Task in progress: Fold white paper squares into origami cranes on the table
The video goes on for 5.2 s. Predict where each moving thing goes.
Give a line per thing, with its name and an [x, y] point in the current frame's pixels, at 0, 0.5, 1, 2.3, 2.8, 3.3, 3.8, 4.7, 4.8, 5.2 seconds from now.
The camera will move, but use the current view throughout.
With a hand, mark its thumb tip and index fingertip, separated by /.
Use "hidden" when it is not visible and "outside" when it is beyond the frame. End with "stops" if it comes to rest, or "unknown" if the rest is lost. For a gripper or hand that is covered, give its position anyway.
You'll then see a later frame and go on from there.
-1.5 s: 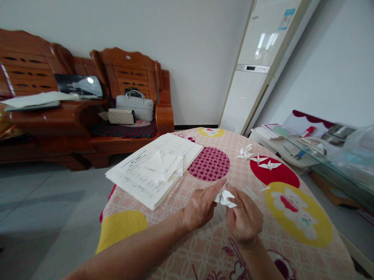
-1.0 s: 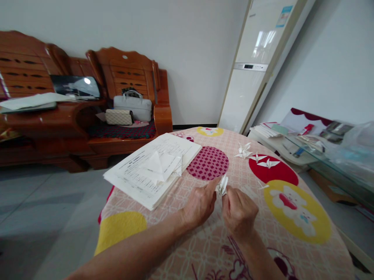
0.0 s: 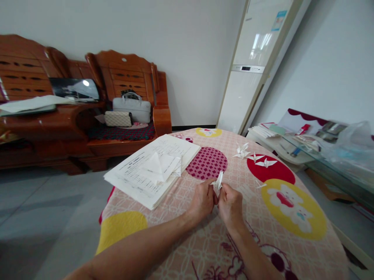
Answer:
white origami crane: [218, 185] [217, 183] [220, 182] [217, 186] [216, 187] [216, 186] [214, 196] [213, 200] stops
left hand: [213, 186]/[221, 185] [213, 185]/[220, 188] [206, 180]/[212, 177] [215, 186]/[215, 178] [215, 189]/[215, 180] [217, 190]/[217, 181] [215, 189]/[216, 183] [214, 188]/[212, 191] stops
right hand: [223, 190]/[217, 196] [221, 188]/[215, 194] [230, 186]/[223, 181] [221, 192]/[215, 192] [222, 186]/[219, 183] [221, 186]/[218, 184] [219, 188]/[216, 188] [215, 190]/[212, 191] stops

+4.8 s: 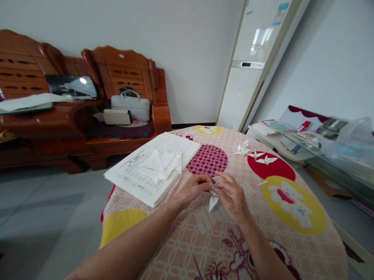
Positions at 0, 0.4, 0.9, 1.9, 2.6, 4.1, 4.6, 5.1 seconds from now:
white origami crane: [214, 198] [213, 199] [213, 199] [216, 199] [218, 197] [218, 181] stops
right hand: [216, 188]/[212, 188] [216, 187]/[213, 189] [216, 188]/[214, 190] [217, 187]/[216, 190] [219, 185]/[216, 189] [225, 180]/[226, 189] [233, 178]/[231, 183] [226, 185]/[221, 177]

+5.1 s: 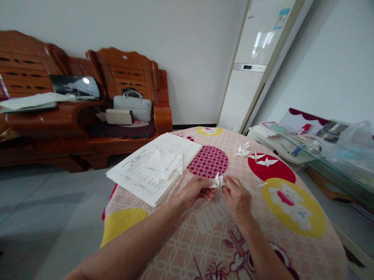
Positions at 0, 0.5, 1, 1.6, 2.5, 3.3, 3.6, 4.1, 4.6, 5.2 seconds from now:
white origami crane: [218, 182] [222, 181] [222, 180] [222, 180] [221, 179] [221, 180] [221, 180] [236, 176] [248, 164] [247, 159]
right hand: [227, 186]/[221, 178] [223, 187]/[223, 198] [220, 184]/[219, 196] [220, 184]/[220, 196] [227, 183]/[225, 182] [223, 183]/[223, 187] [223, 183]/[223, 188] [240, 178]/[239, 181] [253, 167]/[251, 168] [251, 161]/[249, 161]

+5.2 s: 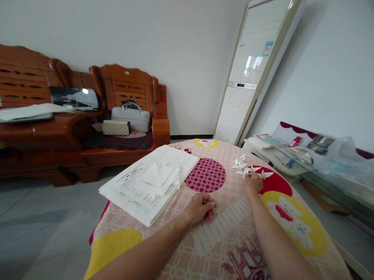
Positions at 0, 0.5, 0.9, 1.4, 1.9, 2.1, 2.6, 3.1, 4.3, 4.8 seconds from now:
white paper folded into a triangle: [152, 177] [152, 177] [152, 177] [152, 177] [152, 177] [152, 177] [152, 174] [152, 175] [211, 222] [216, 221]
left hand: [217, 204]/[215, 207] [217, 205]/[215, 208] [217, 207]/[214, 212] [208, 220]/[211, 221] [198, 210]/[202, 214] [192, 201]/[196, 203] [167, 189]/[164, 182] [166, 186]/[164, 184] [217, 250]/[215, 252] [204, 234]/[203, 237]
right hand: [248, 174]/[247, 174] [251, 179]/[249, 178] [247, 193]/[244, 194] [230, 226]/[230, 232] [230, 222]/[232, 231] [231, 222]/[234, 232] [231, 223]/[235, 233] [231, 223]/[235, 233] [238, 229]/[236, 209] [237, 234]/[227, 233]

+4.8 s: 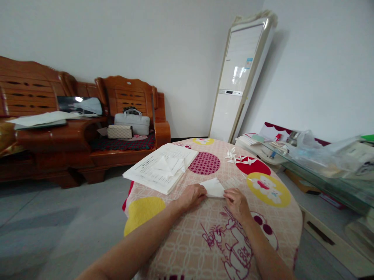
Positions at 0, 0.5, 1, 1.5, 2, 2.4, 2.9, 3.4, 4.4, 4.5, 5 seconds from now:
white paper folded into a triangle: [213, 188] [216, 195] [215, 196] [213, 195] [213, 193] [214, 192] [214, 192] [214, 194] [215, 194] [215, 192] [218, 194]
left hand: [205, 198]/[205, 201] [209, 193]/[205, 197] [209, 191]/[208, 193] [202, 190]/[204, 189] [217, 223]/[219, 199] stops
right hand: [229, 197]/[221, 198] [222, 196]/[222, 204] [221, 196]/[226, 205] [221, 196]/[223, 202] [222, 196]/[224, 202] [223, 195]/[225, 201] [224, 195]/[225, 201] [225, 195]/[225, 201] [225, 195]/[225, 201] [224, 195]/[225, 201] [231, 196]/[227, 201]

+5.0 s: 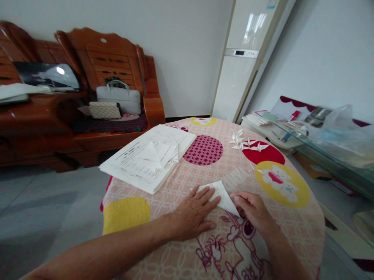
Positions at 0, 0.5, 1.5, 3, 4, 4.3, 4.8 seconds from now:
right hand: [235, 196]/[229, 200] [239, 213]/[232, 208] [233, 203]/[238, 211] [232, 202]/[238, 211] [235, 202]/[242, 214] [237, 207]/[243, 219] [235, 211]/[235, 213]

